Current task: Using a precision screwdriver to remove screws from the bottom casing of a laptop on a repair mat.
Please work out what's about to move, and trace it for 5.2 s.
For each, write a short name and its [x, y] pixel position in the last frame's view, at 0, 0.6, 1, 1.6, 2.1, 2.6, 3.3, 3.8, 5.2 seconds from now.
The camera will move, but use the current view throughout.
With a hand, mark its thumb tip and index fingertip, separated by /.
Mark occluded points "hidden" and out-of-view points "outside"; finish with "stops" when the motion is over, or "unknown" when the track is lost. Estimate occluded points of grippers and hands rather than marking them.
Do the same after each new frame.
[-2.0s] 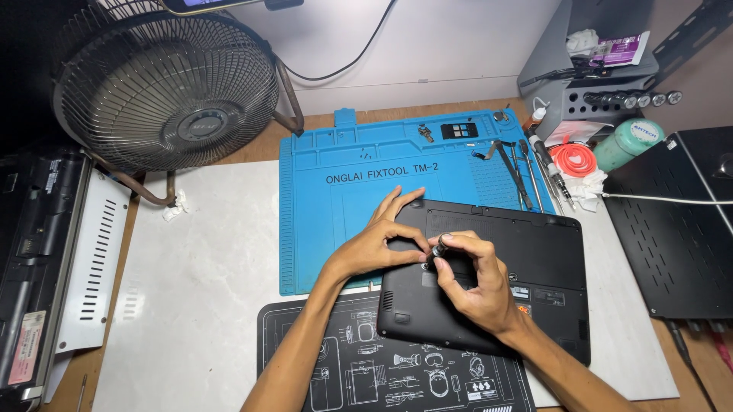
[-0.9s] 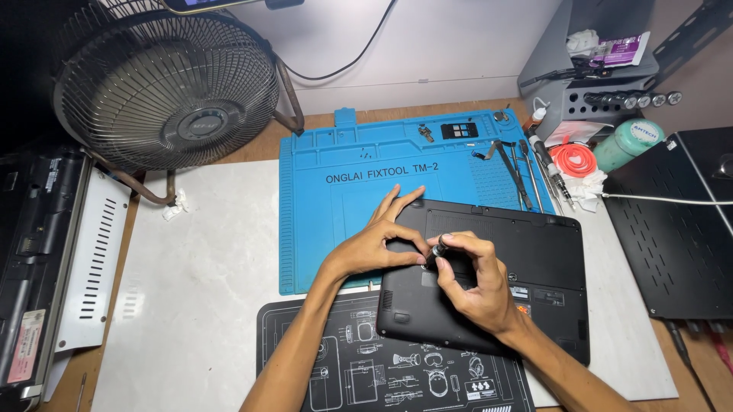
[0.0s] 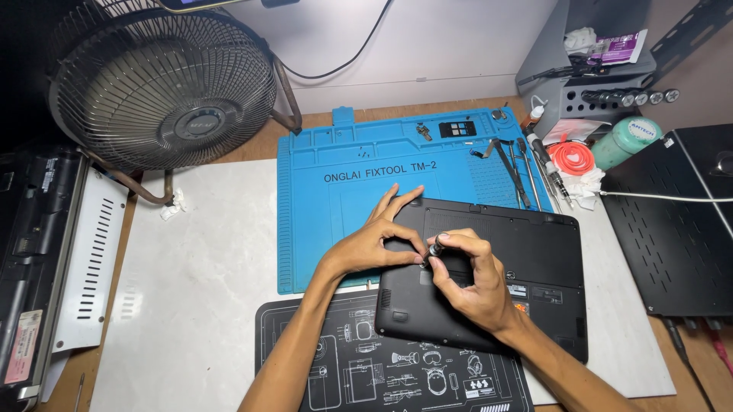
black precision screwdriver: [433, 252] [433, 251] [434, 251] [434, 251] [436, 249] [433, 251] [432, 251] [433, 248] [448, 241]
right hand: [432, 260]/[440, 241] [433, 260]/[442, 240] [431, 259]/[441, 241] [428, 261]/[440, 242] [432, 261]/[442, 240] [429, 262]/[441, 241] [428, 262]/[439, 243] [433, 260]/[442, 232] [446, 252]/[473, 228]

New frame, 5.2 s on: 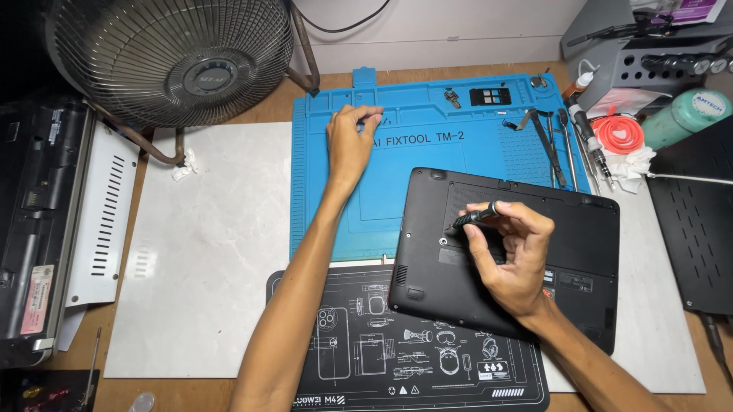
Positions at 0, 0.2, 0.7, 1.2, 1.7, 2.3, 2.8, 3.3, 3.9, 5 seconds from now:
black precision screwdriver: [473, 217] [472, 216] [427, 210] [417, 214] [414, 221] [412, 222] [415, 218] [415, 217] [418, 213] [412, 217]
left hand: [379, 120]/[382, 113] [371, 135]/[378, 119] [418, 210]/[428, 180] [410, 215]/[427, 187] [402, 209]/[421, 184] [400, 197]/[405, 176] [408, 232]/[417, 216] [407, 245]/[410, 228] [409, 239]/[412, 229] [409, 251]/[412, 227]
right hand: [469, 229]/[503, 206] [468, 227]/[503, 199] [426, 220]/[446, 185] [416, 229]/[428, 200] [414, 234]/[424, 212] [409, 233]/[416, 210] [411, 231]/[420, 211] [409, 229]/[418, 206] [415, 226]/[427, 204] [409, 230]/[417, 207]

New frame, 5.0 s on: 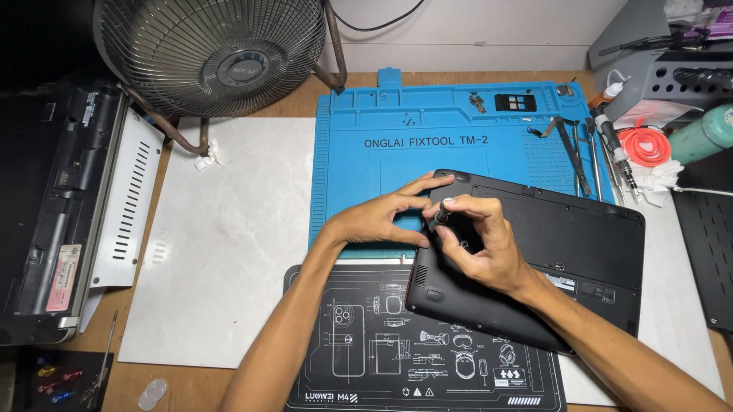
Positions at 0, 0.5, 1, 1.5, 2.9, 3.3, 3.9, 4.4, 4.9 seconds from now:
black precision screwdriver: [439, 217] [433, 222] [435, 219] [436, 218] [452, 203] [466, 189] [471, 181] stops
left hand: [432, 252]/[436, 228] [434, 252]/[440, 224] [433, 253]/[434, 227] [433, 252]/[435, 228] [435, 243]/[437, 233] [437, 226]/[441, 218] [404, 125]/[409, 122] [396, 139]/[409, 130] [399, 140]/[414, 127]
right hand: [434, 231]/[445, 208] [432, 235]/[437, 210] [432, 232]/[437, 204] [435, 230]/[440, 204] [450, 216]/[471, 177] [467, 195]/[496, 156] [474, 185]/[503, 144] stops

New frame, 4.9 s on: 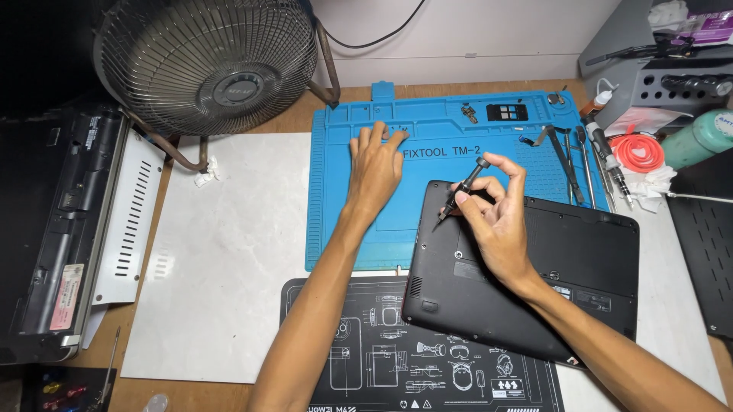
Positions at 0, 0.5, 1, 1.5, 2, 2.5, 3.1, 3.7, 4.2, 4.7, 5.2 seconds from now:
black laptop: [526, 270] [526, 270] [526, 270] [521, 272] [509, 280] [502, 284] [502, 286] [497, 286] [479, 301] [491, 266] [505, 218]
black precision screwdriver: [462, 191] [461, 191] [547, 159] [593, 166] [617, 168] [614, 172] [646, 172] [592, 176] [578, 177] [634, 159] [618, 176]
left hand: [391, 151]/[405, 139] [390, 151]/[402, 136] [409, 166]/[415, 156] [462, 191]/[459, 183] [466, 218]/[420, 207] [446, 233]/[409, 212] [448, 253]/[453, 233] [443, 240]/[438, 231] [462, 274]/[486, 225] [444, 226]/[465, 181] [454, 215]/[453, 157]
right hand: [462, 196]/[490, 155] [463, 195]/[491, 157] [550, 157]/[592, 137] [592, 169]/[636, 137] [617, 169]/[662, 139] [625, 172]/[645, 136] [656, 175]/[667, 133] [602, 178]/[620, 141] [589, 179]/[590, 139] [641, 175]/[636, 165] [595, 171]/[586, 189]

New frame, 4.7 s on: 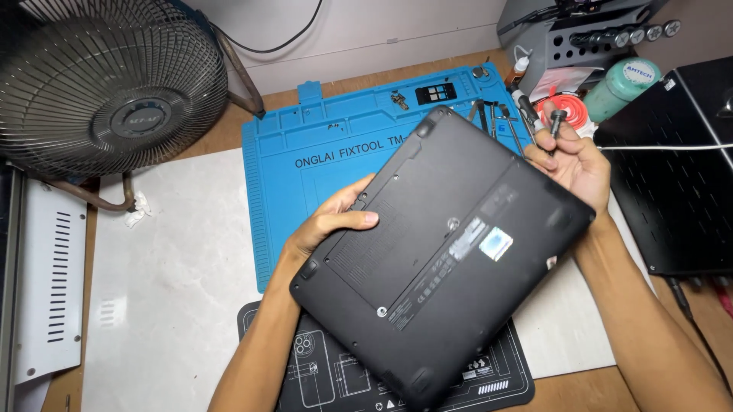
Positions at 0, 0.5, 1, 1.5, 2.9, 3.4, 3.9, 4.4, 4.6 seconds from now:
black laptop: [440, 254] [443, 204] [451, 254] [444, 265] [436, 278] stops
black precision screwdriver: [555, 124] [542, 144] [511, 166] [496, 182] [423, 219] [417, 224] [407, 221] stops
left hand: [381, 225]/[399, 174] [390, 212]/[381, 152] [356, 173]/[367, 171] [370, 196]/[372, 196] [375, 208]/[365, 192] [416, 243]/[427, 229] [412, 246]/[417, 233] [411, 245]/[413, 233] [416, 245]/[416, 226]
right hand: [564, 138]/[558, 129] [521, 142]/[517, 160] [489, 166]/[484, 181] [465, 181]/[469, 181] [417, 232]/[419, 212] [423, 240]/[415, 222] [405, 232]/[413, 225] stops

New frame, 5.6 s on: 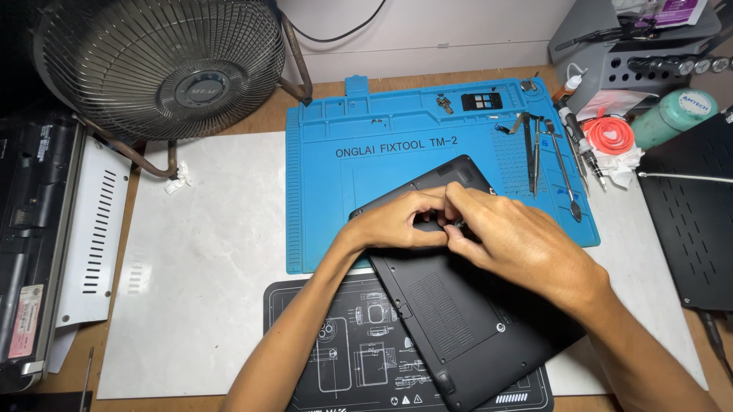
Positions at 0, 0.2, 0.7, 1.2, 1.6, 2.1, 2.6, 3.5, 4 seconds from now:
right hand: [453, 233]/[452, 219] [454, 231]/[455, 221] [456, 234]/[452, 216] [448, 235]/[470, 223] [447, 234]/[469, 221] [447, 228]/[469, 219] [455, 235]/[474, 225] stops

